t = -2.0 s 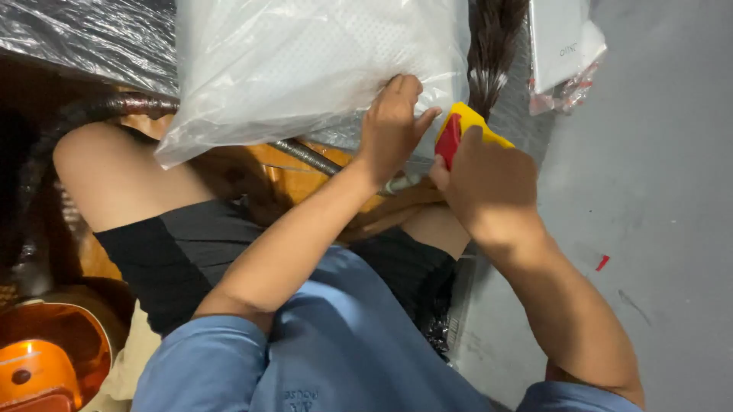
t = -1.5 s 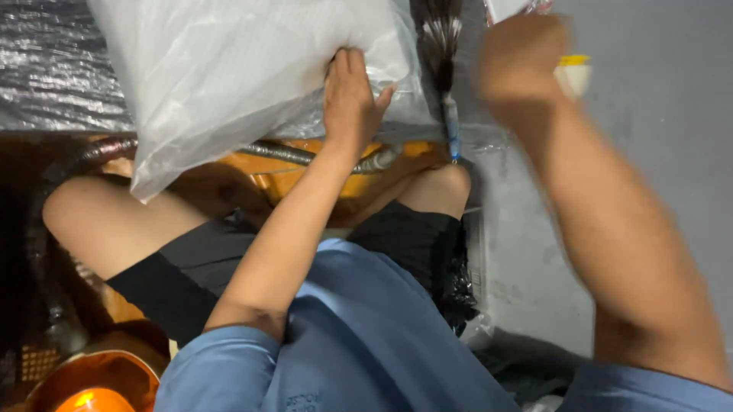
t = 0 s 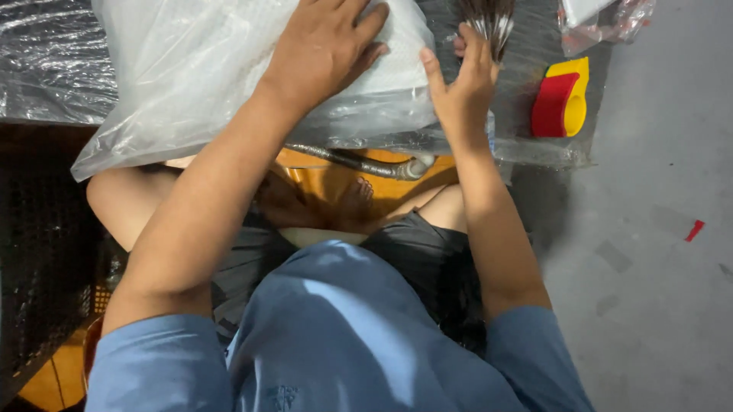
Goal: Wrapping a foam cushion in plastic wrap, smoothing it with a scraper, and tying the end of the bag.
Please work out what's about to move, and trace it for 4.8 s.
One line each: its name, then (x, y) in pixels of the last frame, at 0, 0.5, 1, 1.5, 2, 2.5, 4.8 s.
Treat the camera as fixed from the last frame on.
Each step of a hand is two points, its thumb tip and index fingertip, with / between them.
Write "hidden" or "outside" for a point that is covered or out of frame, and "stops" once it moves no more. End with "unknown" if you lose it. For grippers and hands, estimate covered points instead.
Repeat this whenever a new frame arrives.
white foam cushion in clear plastic bag: (235, 69) (240, 58) (261, 57) (271, 51) (272, 48) (282, 42) (240, 77)
left hand: (379, 44)/(381, 9) (371, 35)/(371, 10) (328, 71)/(341, 24) (318, 71)/outside (311, 80)/outside (289, 91)/outside unknown
right hand: (421, 55)/(459, 28) (389, 52)/(423, 11) (369, 23)/outside (319, 14)/outside (324, 13)/outside (352, 7)/outside (339, 107)/(346, 91)

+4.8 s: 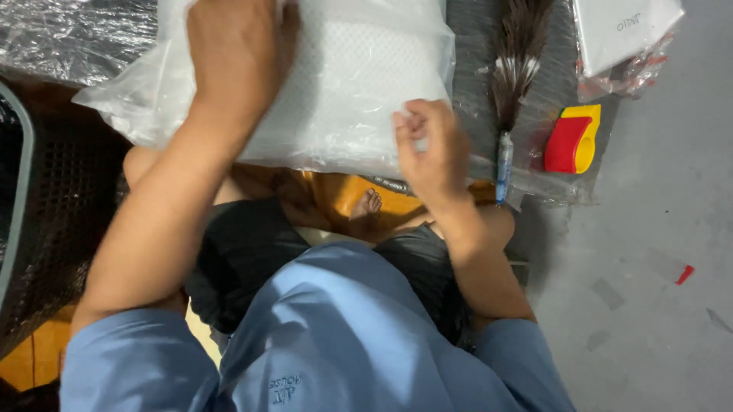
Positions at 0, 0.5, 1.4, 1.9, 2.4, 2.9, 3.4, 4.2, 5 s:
white foam cushion in clear plastic bag: (315, 74) (313, 75) (306, 74) (303, 70) (308, 75) (305, 75) (310, 78) (375, 43) outside
right hand: (398, 117)/(411, 103) (370, 120)/(390, 93) (416, 125)/(403, 97) (363, 116)/(362, 108) (383, 107)/(369, 108) (413, 104)/(396, 111) (427, 101)/(403, 101) (520, 100)/(553, 91) (437, 139)/(466, 100)

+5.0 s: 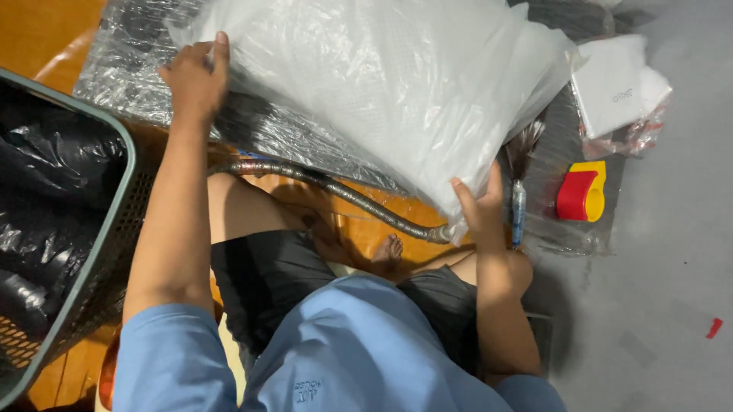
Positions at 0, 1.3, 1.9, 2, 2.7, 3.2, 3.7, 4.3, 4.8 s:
white foam cushion in clear plastic bag: (389, 74) (401, 146) (416, 111) (414, 117) (420, 132) (413, 137) (397, 129) (399, 134) (397, 136)
vacuum hose with grey nozzle: (349, 196) (349, 196) (349, 196) (349, 196) (349, 196) (349, 196) (349, 196) (349, 196) (390, 225)
left hand: (226, 42)/(215, 48) (305, 234)/(283, 207) (323, 147)/(295, 132) (310, 170)/(278, 144) (337, 165)/(322, 145) (370, 245)/(366, 234) (308, 176)/(302, 162) (344, 184)/(340, 171) (416, 196)/(415, 193)
right hand: (458, 185)/(482, 152) (455, 251)/(479, 230) (490, 195)/(506, 191) (495, 216)/(514, 210) (445, 241)/(506, 218) (432, 278)/(432, 263) (465, 206)/(459, 198) (454, 214)/(454, 216) (438, 226)/(438, 222)

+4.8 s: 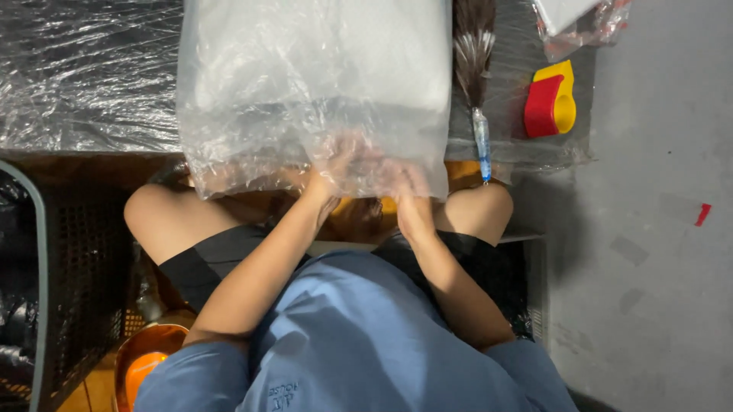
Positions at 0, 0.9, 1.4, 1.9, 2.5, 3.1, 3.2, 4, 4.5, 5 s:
white foam cushion in clear plastic bag: (318, 80) (304, 76) (311, 71) (315, 71) (300, 67) stops
vacuum hose with grey nozzle: (297, 186) (396, 198) (396, 225) (453, 199) (431, 177) (435, 164) (437, 159) (439, 176) (422, 184) (421, 195)
left hand: (356, 142)/(357, 139) (383, 148)/(381, 152) (402, 127)/(373, 112) (404, 131)/(381, 115) (388, 139)/(371, 137) (383, 151)/(380, 147) (382, 146)/(372, 141) (385, 143)/(378, 136) (383, 156)/(381, 146) (390, 153)/(380, 158)
right hand: (390, 167)/(391, 163) (407, 186)/(409, 185) (387, 249)/(387, 217) (419, 191)/(430, 157) (397, 193)/(398, 137) (391, 176)/(407, 130) (396, 167)/(412, 123) (400, 155)/(416, 125) (395, 143)/(416, 120) (391, 144)/(412, 125)

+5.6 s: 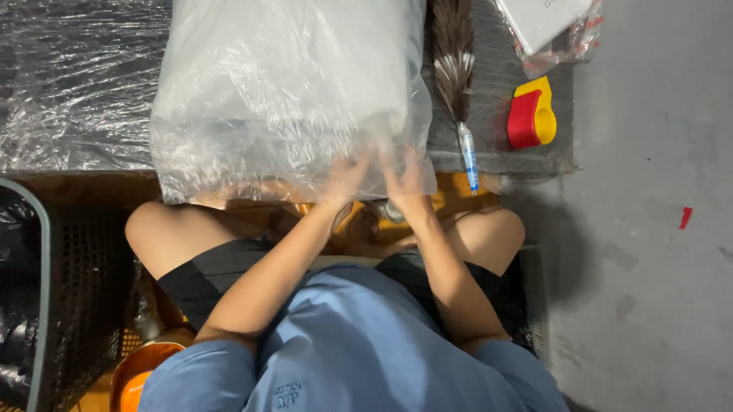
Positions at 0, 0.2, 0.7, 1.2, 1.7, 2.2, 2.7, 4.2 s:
vacuum hose with grey nozzle: (389, 189) (388, 177) (388, 186) (391, 191) (392, 202) stops
left hand: (378, 149)/(363, 165) (388, 145)/(367, 160) (387, 141)/(375, 154) (382, 151)/(370, 156) (381, 149)/(366, 153) (372, 141)/(356, 139) (329, 153)/(331, 153) (196, 219)/(203, 211)
right hand: (378, 158)/(397, 152) (380, 155)/(395, 154) (379, 212)/(386, 188) (421, 119)/(439, 120) (367, 156)/(377, 158) (375, 164)/(377, 163) (377, 166)/(382, 163) (370, 164)/(381, 162)

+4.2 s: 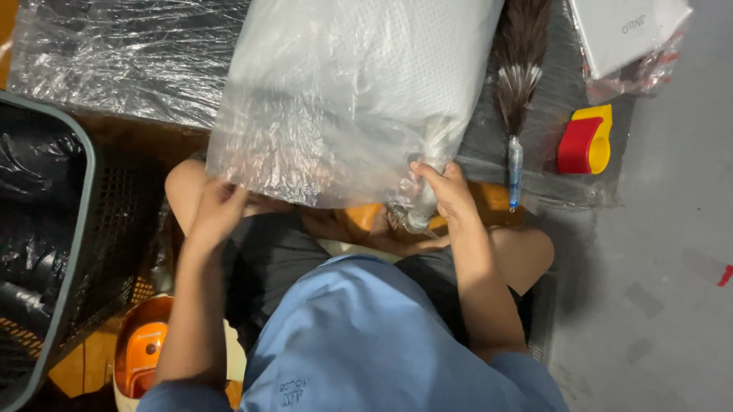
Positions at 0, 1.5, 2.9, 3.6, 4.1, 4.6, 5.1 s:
white foam cushion in clear plastic bag: (355, 80) (371, 78) (380, 54) (381, 48) (377, 52) (378, 47) (361, 48)
vacuum hose with grey nozzle: (421, 206) (409, 213) (385, 224) (371, 229) (359, 239) (351, 224) (348, 222)
left hand: (231, 180)/(239, 173) (344, 133)/(309, 122) (364, 171)/(361, 163) (359, 189)/(343, 186) (362, 195)/(336, 193) (288, 125)/(249, 117) (286, 85)/(253, 71)
right hand: (409, 163)/(420, 163) (405, 155)/(416, 157) (369, 157)/(392, 154) (340, 168)/(372, 156) (306, 174)/(331, 174) (341, 153)/(342, 164) (339, 159)/(336, 161)

